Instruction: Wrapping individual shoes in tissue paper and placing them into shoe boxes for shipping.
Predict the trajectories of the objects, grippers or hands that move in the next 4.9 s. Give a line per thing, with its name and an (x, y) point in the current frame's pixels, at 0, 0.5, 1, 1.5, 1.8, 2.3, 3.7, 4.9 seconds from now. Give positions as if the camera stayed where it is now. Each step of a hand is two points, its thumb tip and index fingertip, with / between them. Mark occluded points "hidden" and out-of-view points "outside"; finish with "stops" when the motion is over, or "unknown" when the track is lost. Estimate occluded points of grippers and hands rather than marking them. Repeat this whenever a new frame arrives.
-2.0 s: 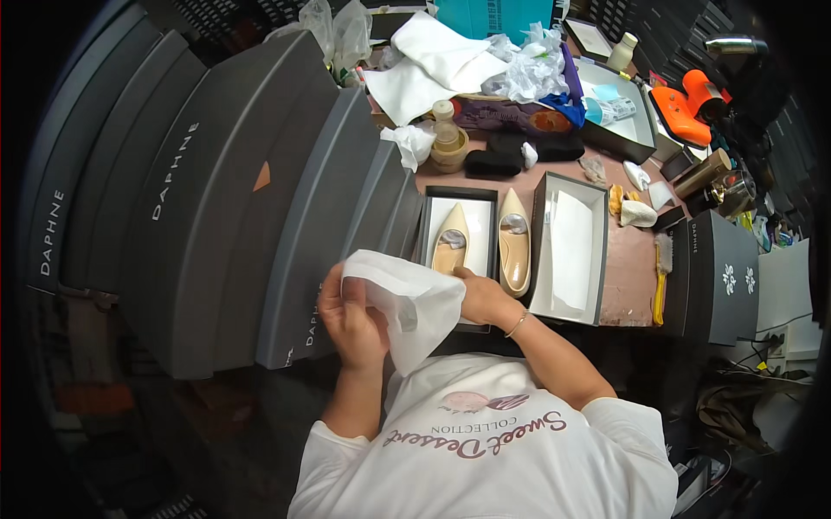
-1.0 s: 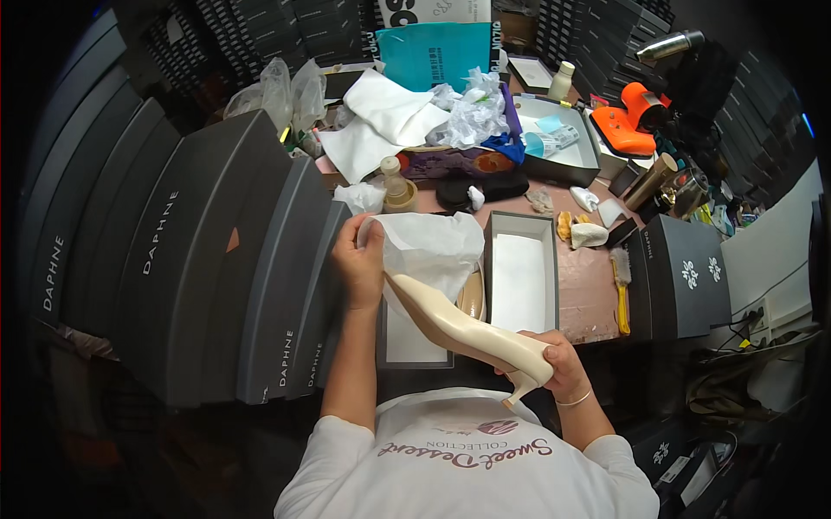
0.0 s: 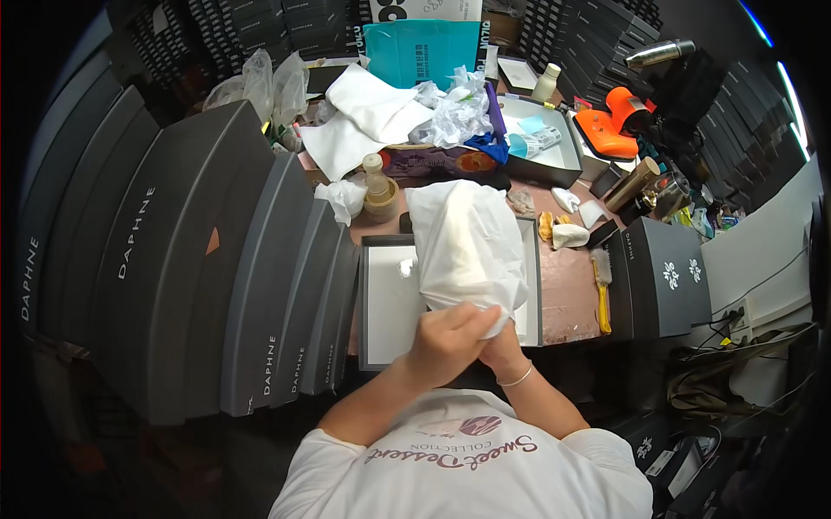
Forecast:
cream pointed pump: (465, 253) (462, 280) (460, 234) (458, 229) (435, 254) (444, 288) (581, 278) (495, 302)
white tissue shoe bag: (467, 253) (467, 293) (459, 253) (460, 255) (442, 280) (436, 299) (570, 288) (505, 320)
white tissue shoe bag: (528, 292) (528, 292) (528, 292) (528, 292) (528, 292) (528, 292) (496, 192) (403, 317)
left hand: (478, 332)/(492, 309) (387, 271)/(394, 260) (464, 344)/(461, 328) (427, 329)/(432, 311) (417, 306)/(403, 283) (404, 314)/(393, 296) (447, 194)/(447, 189) (404, 329)/(399, 324)
right hand: (485, 310)/(471, 286) (494, 330)/(493, 293) (457, 333)/(462, 301) (431, 316)/(434, 283) (453, 375)/(446, 355) (457, 353)/(457, 353) (548, 313)/(548, 286) (406, 350)/(411, 335)

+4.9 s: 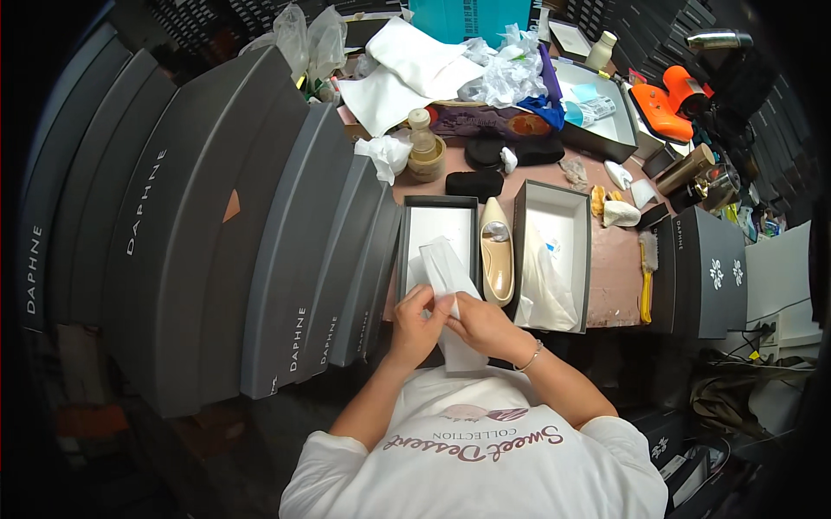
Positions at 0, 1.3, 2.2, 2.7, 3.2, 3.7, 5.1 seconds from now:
cream pointed pump: (496, 253) (571, 284) (643, 353) (649, 324) (610, 303) (601, 297) (556, 255)
white tissue shoe bag: (452, 292) (577, 216) (640, 240) (655, 242) (590, 246) (617, 235) (593, 247)
left hand: (447, 299)/(442, 293) (483, 215)/(483, 233) (603, 212)/(602, 206) (582, 230)/(571, 244) (530, 281)/(533, 272) (574, 246)/(578, 238) (530, 242)/(515, 207)
right hand: (446, 321)/(453, 305) (611, 346)/(601, 310) (673, 437)/(669, 407) (647, 389)/(651, 361) (629, 340)/(619, 322) (658, 325)/(632, 303) (566, 307)/(584, 268)

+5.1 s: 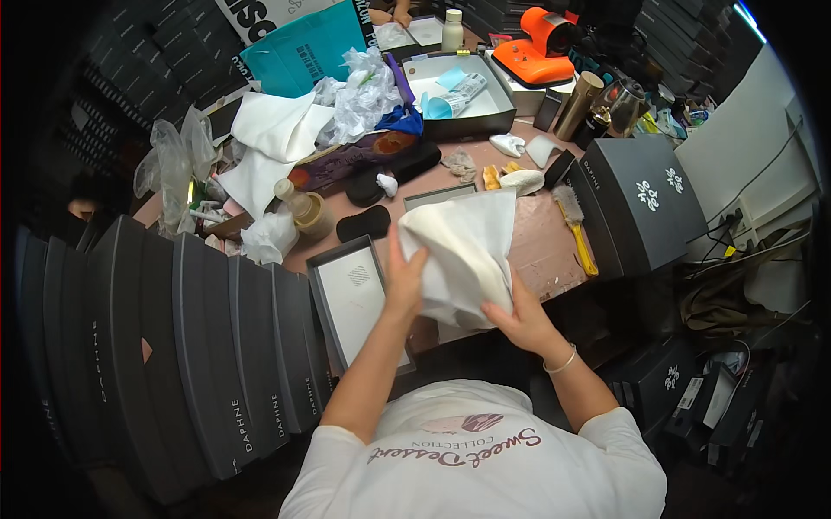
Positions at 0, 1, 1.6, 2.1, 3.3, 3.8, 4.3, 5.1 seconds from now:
dark gray shoebox lid: (356, 302) (469, 271) (458, 249) (657, 172) (668, 190) stops
dark gray shoebox base: (448, 266) (444, 304) (463, 262) (624, 184) (641, 199) stops
dark gray DAPHNE shoebox lid: (110, 357) hidden hidden hidden (428, 287) (452, 292) (366, 331) (354, 318)
dark gray DAPHNE shoebox base: (152, 357) hidden hidden hidden (445, 327) (479, 356) (451, 293) (441, 283)
left hand: (429, 258)/(406, 229) (435, 301)/(427, 280) (422, 266)/(434, 262) (477, 345)/(482, 318) (412, 366)/(383, 330) (414, 333)/(413, 321) (345, 355)/(320, 327) (397, 357)/(391, 339)
right hand: (484, 308)/(490, 262) (497, 278)/(504, 259) (489, 273)/(501, 236) (669, 185)/(673, 175) (499, 337)/(491, 282) (506, 285)/(497, 275) (492, 369)/(491, 358) (463, 307)/(454, 290)

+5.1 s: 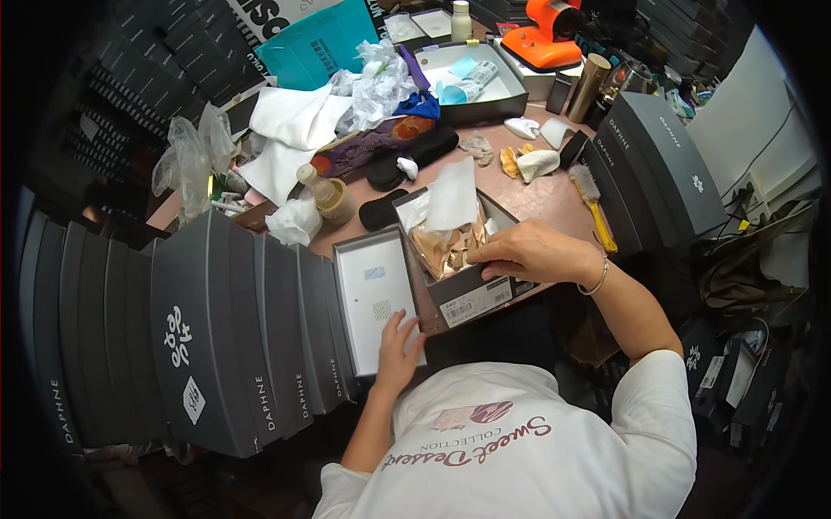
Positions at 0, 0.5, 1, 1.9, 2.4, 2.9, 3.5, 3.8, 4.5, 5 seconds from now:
dark gray DAPHNE shoebox base: (465, 256) (454, 272) (459, 263) stops
white foam strip: (453, 197) (473, 216) (375, 262) (364, 300) stops
rose gold pearl sandal: (444, 247) (444, 247) (452, 267) (442, 279) (391, 299) (431, 352) (423, 351) (395, 338) (421, 392) (436, 416)
black oval polishing sponge: (434, 145) (434, 145) (434, 145) (434, 145) (434, 145) (434, 145) (435, 148) (436, 142) (432, 338) (450, 364)
left hand: (422, 338)/(416, 320) (475, 281)/(468, 245) (362, 328)/(357, 310) (399, 312)/(409, 286) (341, 290)/(405, 277) (447, 336)/(454, 320) (434, 341)/(446, 335) (404, 326)/(414, 314) (432, 374)/(442, 356) (455, 394)/(464, 378)
right hand: (488, 276)/(478, 261) (478, 344)/(478, 328) (468, 323)/(460, 306) (480, 364)/(479, 343) (467, 325)/(467, 266) (447, 311)/(441, 309) (449, 144)/(443, 138) (450, 158)/(441, 139) (465, 348)/(444, 341) (469, 379)/(462, 374)

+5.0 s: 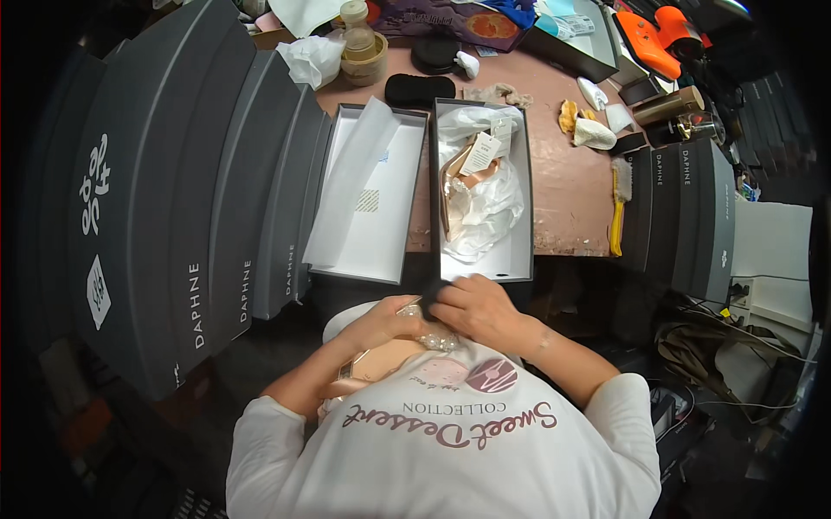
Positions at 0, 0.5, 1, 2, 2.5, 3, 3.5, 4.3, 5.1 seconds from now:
rose gold pearl sandal: (392, 350) (387, 343) (382, 346) (339, 208) stops
rose gold pearl sandal: (465, 179) (465, 179) (465, 179) (464, 185) (456, 174) (429, 139) (449, 337) (385, 292) (398, 335)
black oval polishing sponge: (435, 300) (445, 317) (423, 293) (471, 198) (480, 224) (488, 241) (483, 248) (441, 58) (462, 311)
left hand: (421, 331)/(433, 315) (416, 332)/(427, 317) (416, 325)/(427, 310) (414, 179)/(411, 142) (449, 165)/(432, 172) (424, 159)/(421, 147) (425, 226)/(454, 252) (420, 266)/(425, 253) (426, 305)/(429, 279)
right hand: (447, 323)/(441, 314) (462, 337)/(450, 329) (441, 316)/(432, 310) (481, 208)/(481, 180) (469, 212)/(471, 190) (502, 225)/(486, 200) (500, 258)/(477, 237) (444, 65)/(439, 58) (467, 335)/(460, 326)

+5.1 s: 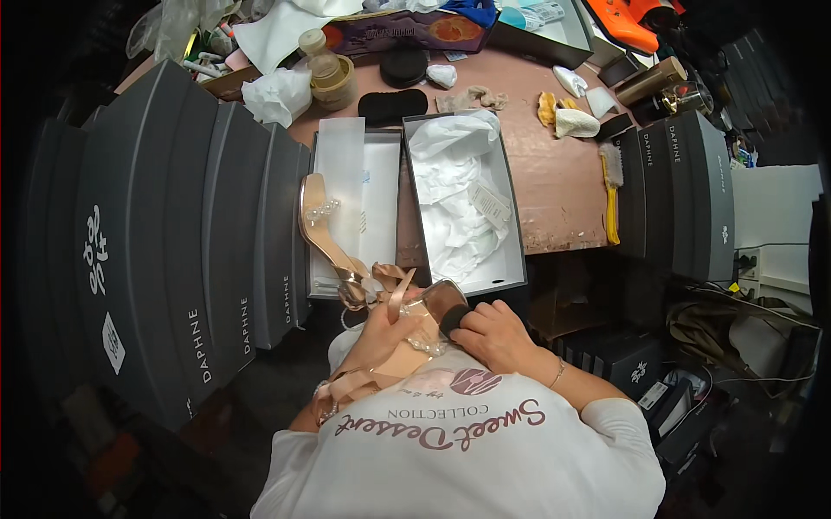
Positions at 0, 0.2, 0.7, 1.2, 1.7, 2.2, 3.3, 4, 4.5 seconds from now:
rose gold pearl sandal: (396, 350) (390, 357) (392, 354) (388, 347) (382, 355) (370, 311) (457, 224) (455, 237) (453, 235)
black oval polishing sponge: (456, 320) (436, 286) (441, 290) (454, 317) (425, 290) (456, 137) (536, 78) stops
left hand: (420, 319)/(422, 291) (421, 319)/(422, 293) (417, 316)/(418, 293) (409, 315)/(413, 291) (410, 317)/(416, 293) (373, 254)/(386, 237) (451, 282)/(450, 241) (440, 297)/(443, 288) (409, 297)/(404, 291)
right hand: (463, 344)/(455, 335) (445, 314)/(435, 306) (449, 310)/(442, 301) (455, 331)/(450, 322) (438, 315)/(429, 305) (475, 159)/(477, 138) (491, 254)/(471, 230) (527, 325)/(519, 285) (464, 311)/(467, 289)

